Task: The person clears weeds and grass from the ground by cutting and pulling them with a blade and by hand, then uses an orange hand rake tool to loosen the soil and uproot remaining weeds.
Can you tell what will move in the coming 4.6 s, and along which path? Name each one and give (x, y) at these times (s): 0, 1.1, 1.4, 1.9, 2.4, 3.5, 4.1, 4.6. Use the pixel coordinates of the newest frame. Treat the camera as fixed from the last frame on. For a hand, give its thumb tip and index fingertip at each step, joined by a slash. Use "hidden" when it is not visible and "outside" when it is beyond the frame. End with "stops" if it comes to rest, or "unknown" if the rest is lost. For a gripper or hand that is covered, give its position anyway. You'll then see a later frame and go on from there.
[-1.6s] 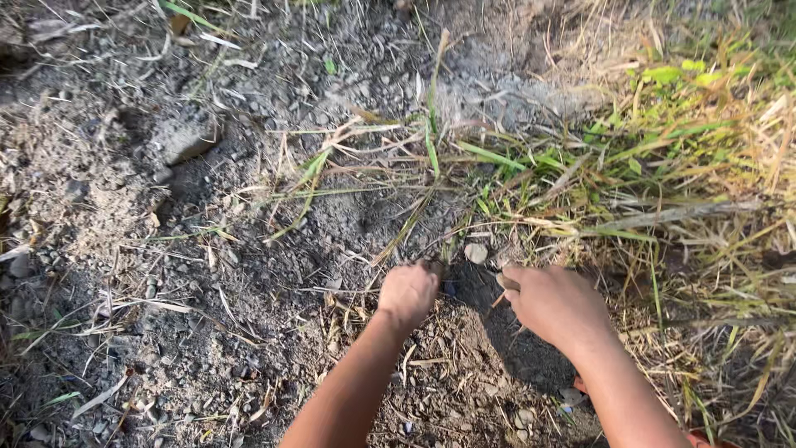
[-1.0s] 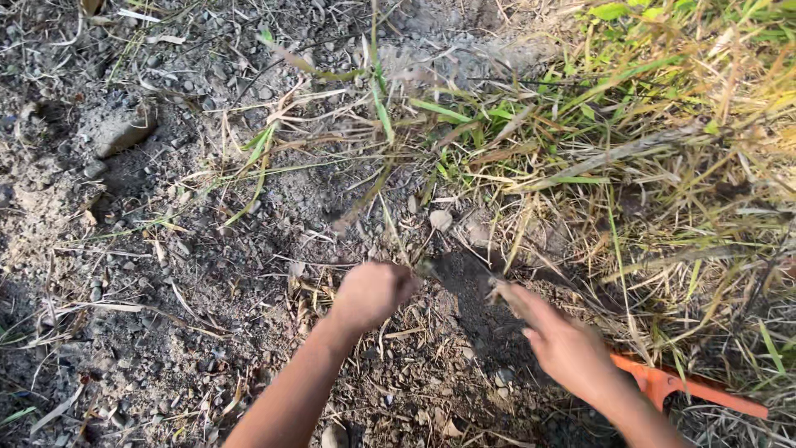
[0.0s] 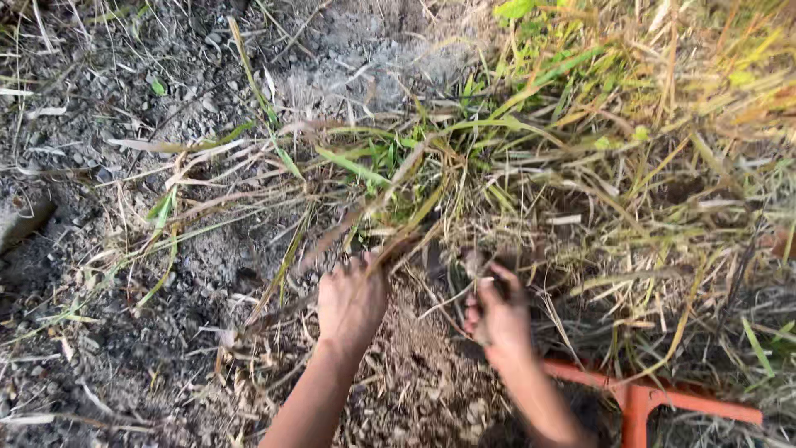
knife with a worn handle: (476, 280) (484, 281) (466, 274) (491, 282) (462, 280) (514, 310) (456, 303) (482, 286)
bunch of grass and weeds: (373, 255) (353, 227) (362, 218) (374, 241) (362, 244) (403, 234) (386, 237) (384, 236)
left hand: (368, 276)/(364, 255) (357, 245)/(352, 222) (364, 238)/(359, 232) (361, 285)/(355, 253) (363, 272)/(352, 273) (394, 265)/(380, 272) (384, 271)/(371, 275) (383, 276)/(368, 265)
right hand: (483, 283)/(487, 270) (521, 348)/(502, 283) (486, 301)/(485, 278) (543, 326)/(550, 309) (473, 296)/(482, 303) (558, 369)/(559, 337) (448, 332)/(466, 311) (499, 290)/(498, 266)

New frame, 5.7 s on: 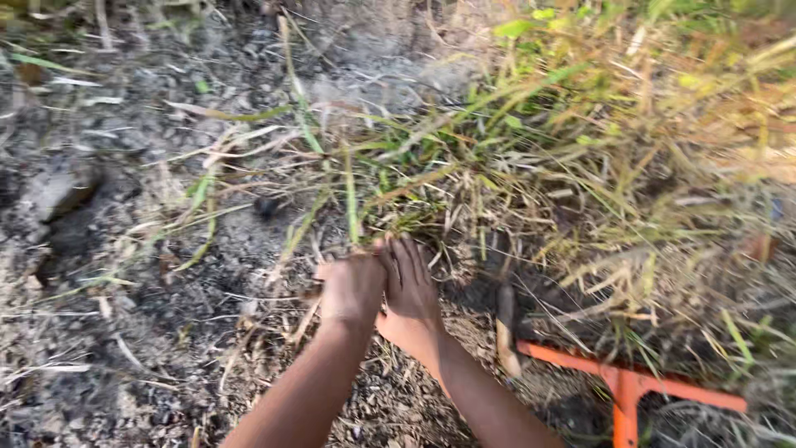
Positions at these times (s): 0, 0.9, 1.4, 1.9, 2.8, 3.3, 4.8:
bunch of grass and weeds: (371, 246) (351, 239) (355, 258) (415, 143) (355, 311) (337, 253) (329, 267)
left hand: (359, 280)/(355, 274) (328, 258)/(303, 264) (358, 299)/(339, 315) (403, 166)/(403, 141) (349, 319)/(337, 339) (320, 277)/(308, 278) (302, 276)/(288, 284)
right hand: (362, 292)/(386, 241) (361, 237)/(359, 239) (343, 270)/(358, 258) (405, 166)/(400, 157) (385, 299)/(377, 305) (321, 272)/(338, 250) (324, 264)/(339, 257)

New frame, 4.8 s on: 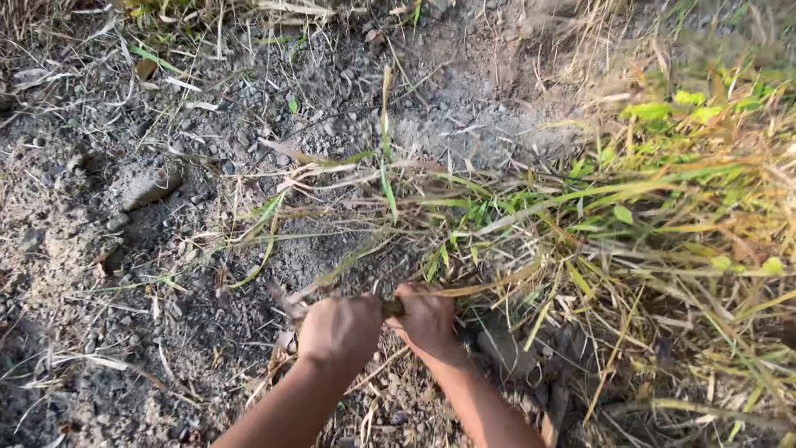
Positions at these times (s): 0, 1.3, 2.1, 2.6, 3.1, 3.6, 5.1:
bunch of grass and weeds: (391, 306) (458, 282) (418, 345) (444, 234) (401, 270) (413, 267) (395, 317)
left hand: (363, 313)/(348, 316) (407, 264)/(408, 242) (393, 369)/(378, 399) (430, 234)/(426, 209) (377, 295)/(367, 308) (385, 280)/(380, 264) (393, 349)/(386, 355)
right hand: (386, 297)/(401, 294) (480, 298)/(474, 298) (421, 320)/(423, 322) (450, 249)/(455, 239) (413, 259)/(412, 263) (427, 279)/(425, 284) (397, 321)/(409, 323)

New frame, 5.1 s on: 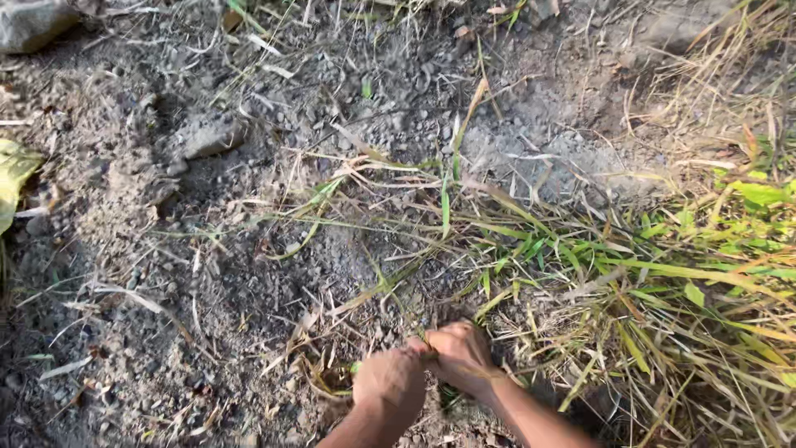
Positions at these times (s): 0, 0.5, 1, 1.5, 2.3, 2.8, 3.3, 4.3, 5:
knife with a worn handle: hidden hidden (585, 435) outside outside outside (524, 416) (536, 405) (535, 387)
round smooth stone: (527, 404) (527, 404) (527, 404) (527, 404) (540, 420) (501, 412) (320, 383) (320, 383) hidden
bunch of grass and weeds: (423, 348) (442, 357) (472, 361) (478, 377) (490, 365) (490, 365) (508, 390) (498, 322) (503, 311)
left hand: (409, 376)/(401, 378) (406, 369)/(393, 364) (471, 410)/(467, 370) (449, 395)/(428, 372) (546, 423)/(551, 387) outside/(516, 422) outside (505, 338)/(494, 337) (501, 332)/(496, 320)
right hand: (420, 347)/(431, 352) (477, 410)/(481, 378) outside outside outside outside (513, 420)/(518, 410) (528, 421)/(529, 415) (525, 412)/(530, 409)

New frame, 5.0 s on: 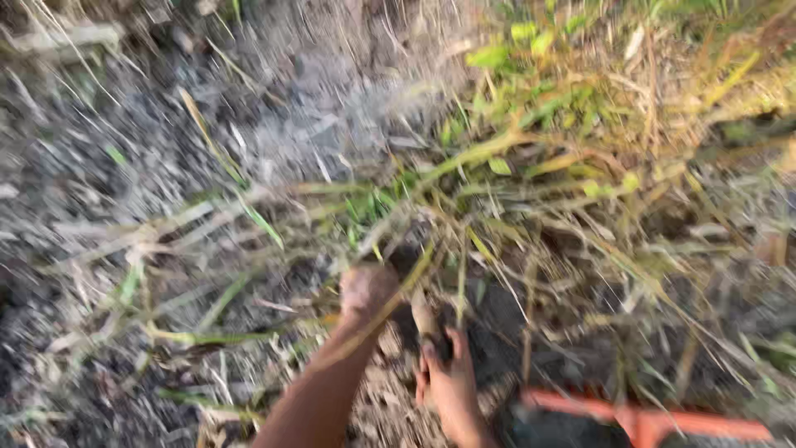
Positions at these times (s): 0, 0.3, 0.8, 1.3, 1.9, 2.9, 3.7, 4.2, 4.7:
knife with a worn handle: (427, 324) (441, 369) (428, 368) (422, 325) (431, 323) (455, 345) (487, 356) (453, 328) (450, 327)
bunch of grass and weeds: (367, 280) (355, 279) (354, 279) (360, 276) (357, 274) (346, 283) (380, 308) (378, 311) (379, 289)
left hand: (387, 294)/(379, 287) (377, 298)/(370, 292) (377, 297)/(370, 293) (379, 304)/(374, 298) (380, 297)/(377, 295) (373, 296)/(363, 302) (398, 301)/(396, 308) (390, 289)/(397, 304) (423, 266)/(413, 264)
right hand: (433, 349)/(438, 342) (450, 391)/(456, 372) (422, 396)/(424, 359) (437, 358)/(441, 340) (431, 359)/(441, 339) (448, 382)/(458, 354) (498, 407)/(505, 378) (461, 358)/(446, 330) (461, 362)/(439, 328)

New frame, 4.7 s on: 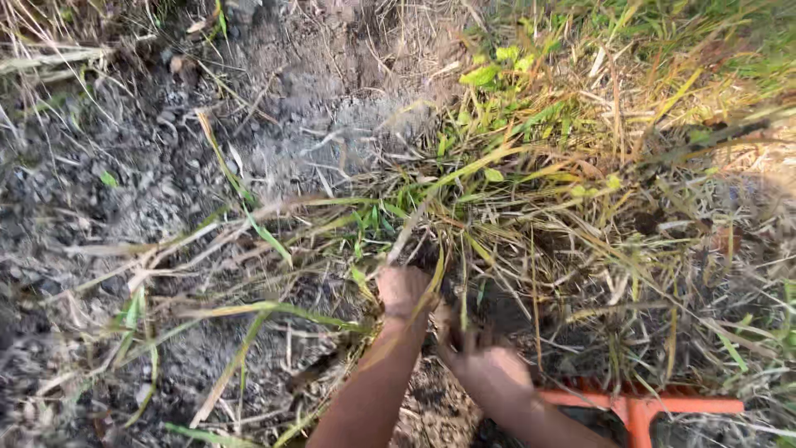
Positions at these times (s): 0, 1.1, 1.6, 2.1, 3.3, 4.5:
knife with a worn handle: (448, 326) (515, 317) (449, 336) (490, 298) stops
bunch of grass and weeds: (386, 292) (346, 321) (378, 330) (389, 370) hidden hidden
left hand: (423, 269)/(413, 267) (379, 305)/(366, 302) (384, 312)/(380, 320) (406, 341)/(405, 356) (428, 410)/(413, 399) outside
right hand: (470, 355)/(447, 325) (549, 365)/(546, 321) (463, 362)/(448, 360) (511, 367)/(498, 343) (404, 370)/(407, 387) (227, 440)/(231, 368)

